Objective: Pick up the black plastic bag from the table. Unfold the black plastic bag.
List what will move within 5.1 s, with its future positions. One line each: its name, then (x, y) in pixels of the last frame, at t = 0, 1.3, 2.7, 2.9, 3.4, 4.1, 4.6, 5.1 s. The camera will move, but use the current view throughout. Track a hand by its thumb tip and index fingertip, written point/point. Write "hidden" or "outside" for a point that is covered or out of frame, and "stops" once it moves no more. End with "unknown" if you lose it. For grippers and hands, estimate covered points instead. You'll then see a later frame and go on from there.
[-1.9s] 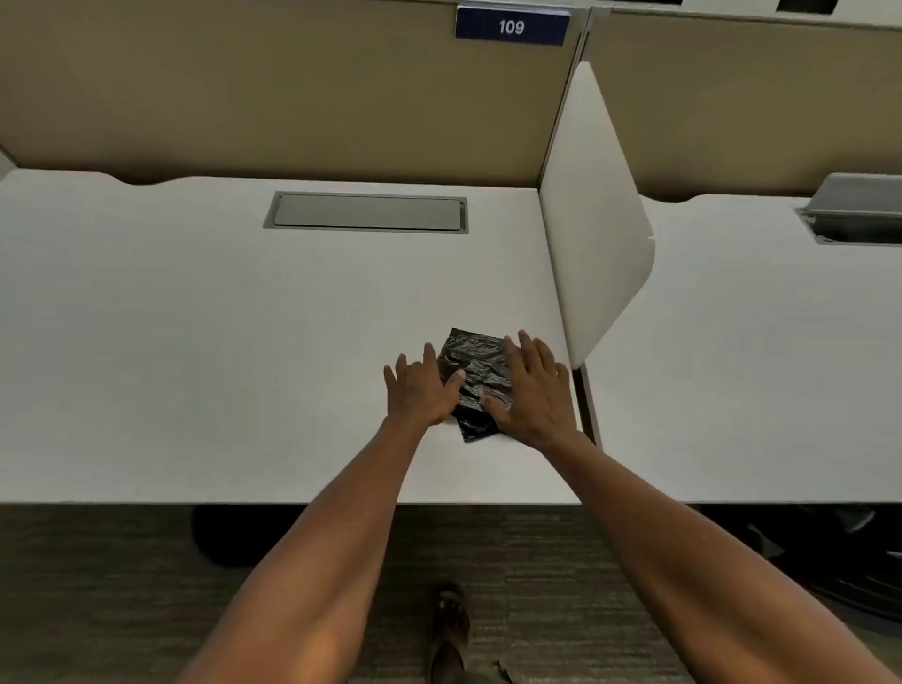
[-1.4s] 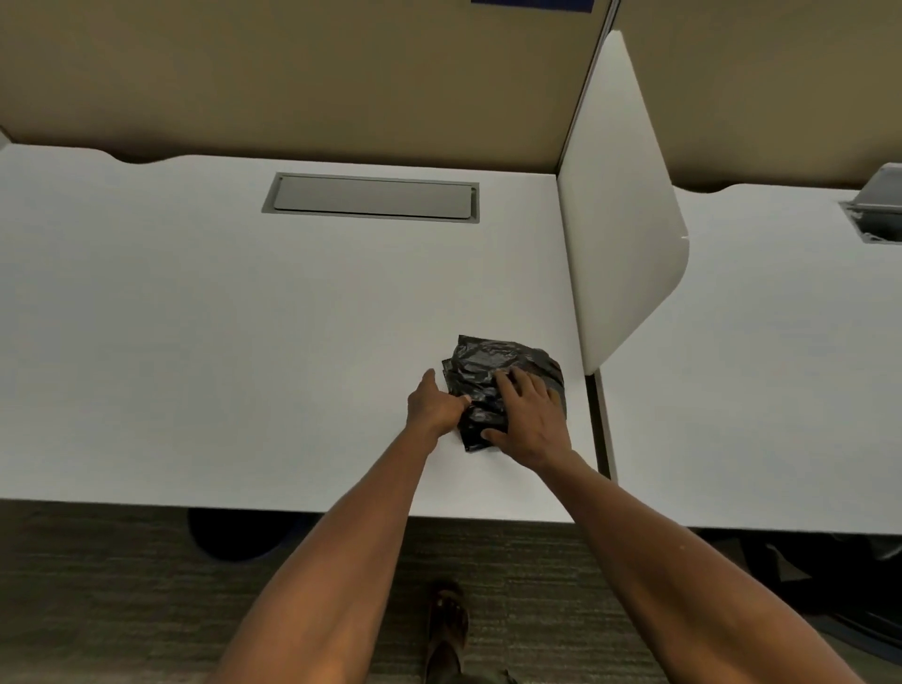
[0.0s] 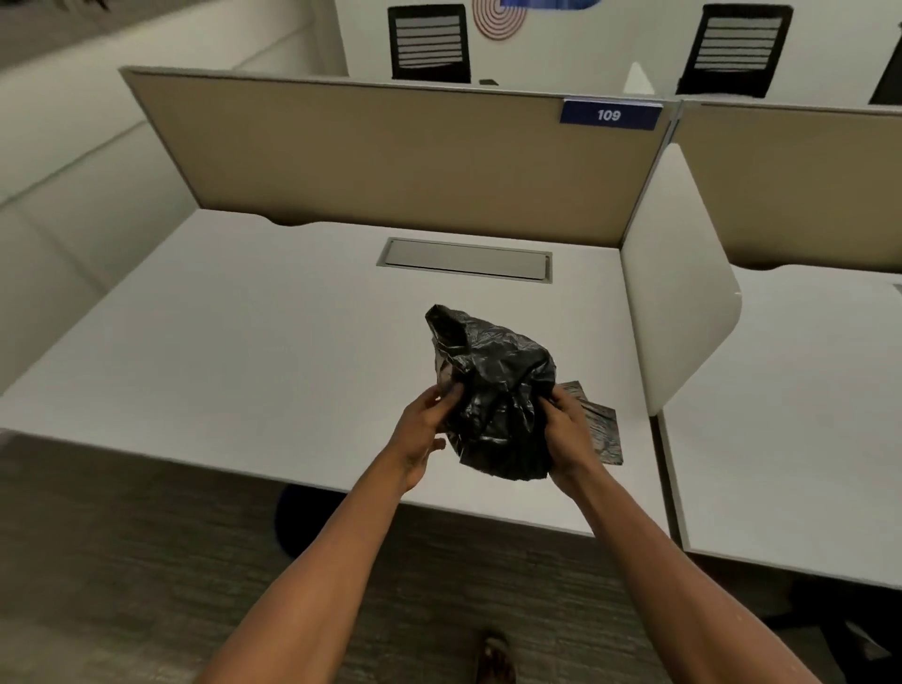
black plastic bag: (496, 395) (213, 570) outside outside outside outside outside (183, 673)
left hand: (462, 383)/(463, 382) (147, 632)/(133, 628) outside/(41, 636) outside/(30, 654) outside outside outside outside
right hand: (530, 396)/(514, 383) (250, 479)/(250, 484) (100, 671)/(125, 619) (205, 612)/(192, 623) (215, 639)/(196, 627) (229, 614)/(215, 587) (127, 544)/(93, 497) outside

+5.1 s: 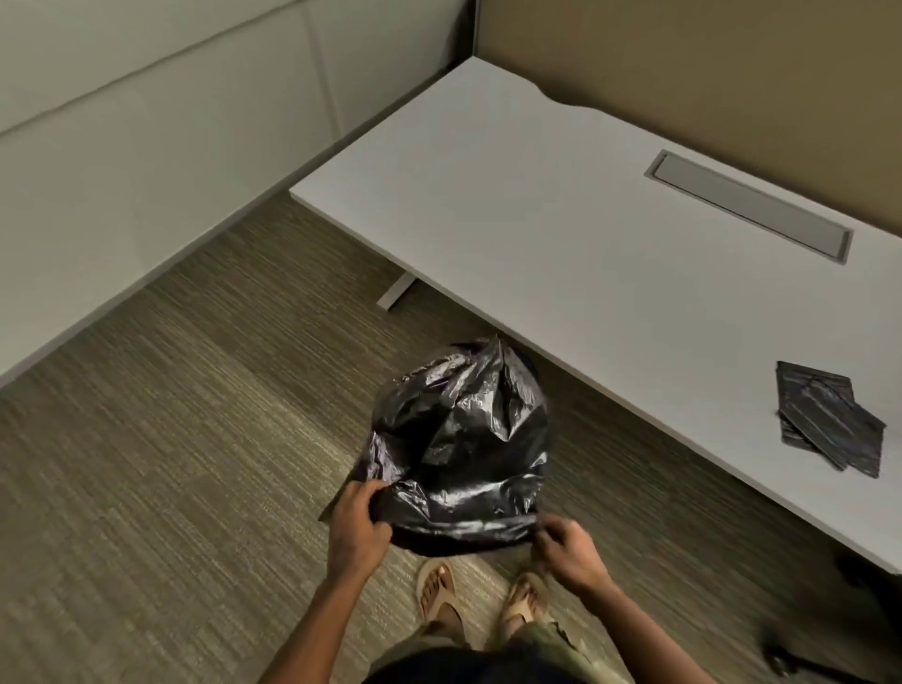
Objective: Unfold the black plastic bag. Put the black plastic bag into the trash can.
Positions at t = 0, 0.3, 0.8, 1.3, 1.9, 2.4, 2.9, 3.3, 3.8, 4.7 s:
black plastic bag: (458, 448) (452, 470) (482, 426) (480, 401) (467, 396) (472, 384) (485, 374) (488, 370) (486, 373) (478, 374)
left hand: (378, 525)/(390, 490) (410, 444)/(415, 435) (431, 368)/(442, 358) (425, 362)/(433, 344) (429, 377)/(425, 364) (447, 366)/(453, 358) (458, 345)/(457, 349) (463, 349)/(458, 344) (461, 340)/(455, 354) (458, 373)/(459, 364)
right hand: (535, 532)/(517, 535) (543, 442)/(525, 445) (548, 393)/(536, 389) (532, 382)/(524, 377) (514, 391)/(513, 384) (532, 388)/(526, 378) (525, 378)/(519, 351) (531, 364)/(523, 345) (520, 364)/(518, 355) (510, 380)/(503, 348)

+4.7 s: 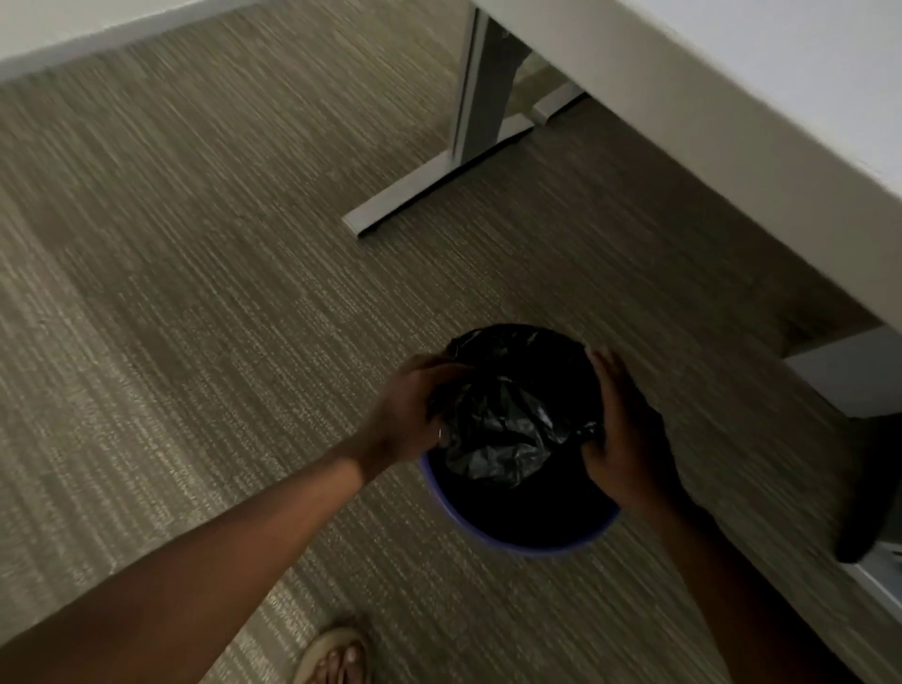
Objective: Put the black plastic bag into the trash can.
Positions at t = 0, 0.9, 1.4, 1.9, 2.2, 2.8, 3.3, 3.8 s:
black plastic bag: (514, 406) (531, 436) (529, 438) (532, 438) (525, 435) (474, 392) (401, 335) (396, 334)
round blue trash can: (520, 458) (520, 458) (520, 458) (520, 458) (520, 458) (467, 396) (397, 338) (396, 339)
left hand: (466, 395)/(472, 371) (469, 516)/(441, 404) (462, 499)/(409, 396) (451, 393)/(456, 376) (395, 421)/(374, 421) (388, 454)/(382, 435) (327, 397)/(320, 385) (326, 387)/(267, 375)
right hand: (585, 435)/(592, 356) (618, 578)/(604, 526) (648, 527)/(638, 515) (600, 489)/(623, 470) (615, 495)/(627, 500) (531, 464)/(540, 445) (457, 393)/(471, 382) (472, 382)/(514, 367)

